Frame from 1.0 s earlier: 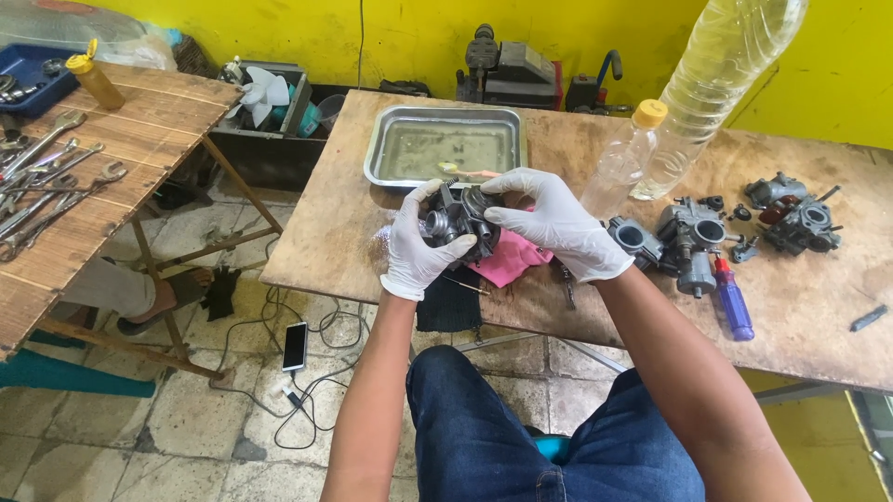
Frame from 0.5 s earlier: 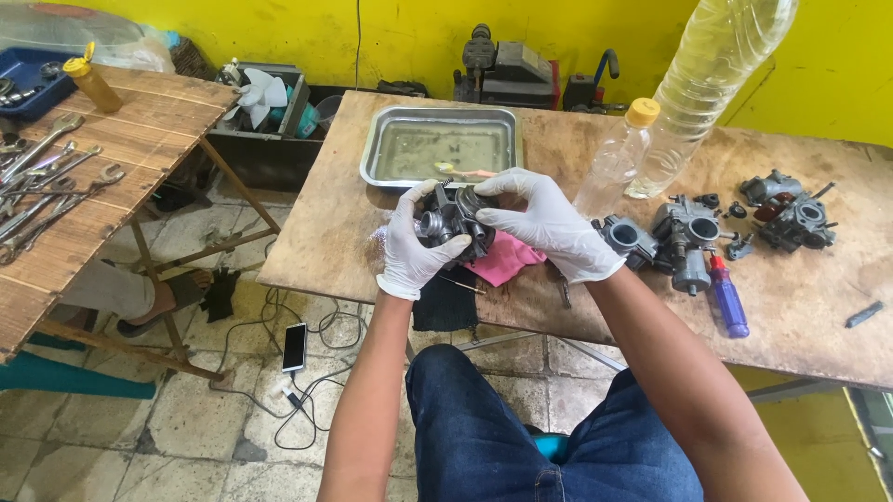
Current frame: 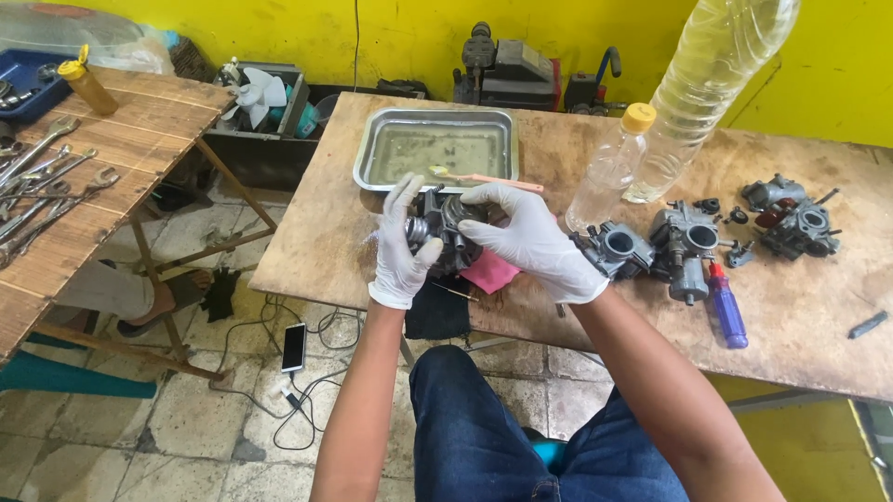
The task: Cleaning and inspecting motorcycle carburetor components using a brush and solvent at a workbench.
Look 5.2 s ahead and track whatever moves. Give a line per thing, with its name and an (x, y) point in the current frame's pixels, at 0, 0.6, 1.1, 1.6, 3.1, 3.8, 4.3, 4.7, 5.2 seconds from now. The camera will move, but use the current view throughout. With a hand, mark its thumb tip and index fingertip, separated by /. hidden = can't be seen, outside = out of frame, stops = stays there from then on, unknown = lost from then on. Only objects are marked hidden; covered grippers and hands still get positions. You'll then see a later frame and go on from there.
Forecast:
dark metal carburetor with round top: (442, 231) (432, 237) (431, 239) (429, 239) (429, 241) (430, 240) (432, 237) (434, 235) (428, 246)
left hand: (441, 244)/(420, 177) (402, 249)/(432, 179) (411, 234)/(434, 184) (406, 238)/(433, 185) (407, 251)/(429, 197) (425, 256)/(429, 195) (424, 253)/(428, 196) (431, 259)/(430, 193) (434, 288)/(426, 189)
right hand: (455, 229)/(458, 196) (437, 247)/(441, 217) (452, 253)/(435, 221) (453, 251)/(432, 223) (454, 255)/(438, 220) (454, 252)/(438, 214) (453, 261)/(453, 206) (457, 256)/(453, 212) (453, 275)/(448, 231)

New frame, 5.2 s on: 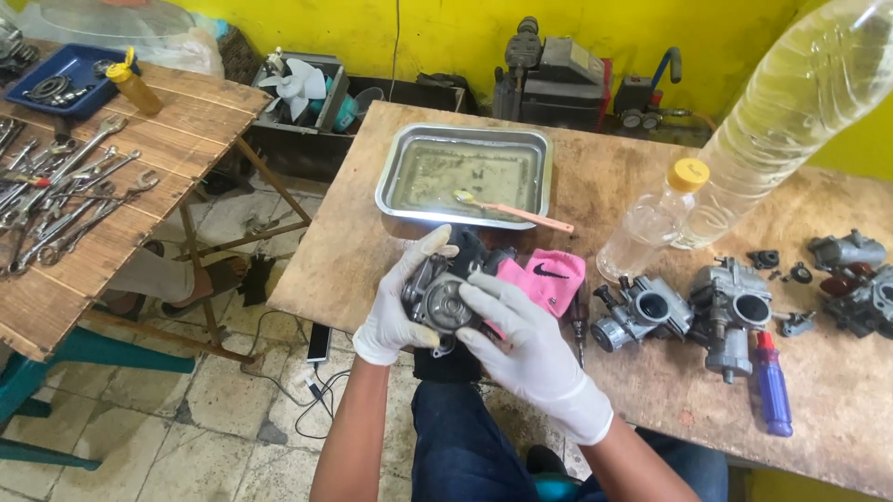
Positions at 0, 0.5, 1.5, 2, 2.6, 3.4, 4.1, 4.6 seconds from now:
left hand: (439, 351)/(443, 234) (450, 351)/(451, 260) (446, 343)/(434, 258) (449, 334)/(434, 253) (447, 335)/(431, 253) (453, 336)/(433, 254) (452, 336)/(433, 253) (450, 322)/(439, 257)
right hand: (463, 330)/(461, 286) (463, 349)/(464, 306) (552, 291)/(558, 254) (574, 292)/(564, 292) (553, 280)/(555, 294) (472, 290)/(466, 285) (488, 289)/(469, 281) (611, 273)/(609, 239)

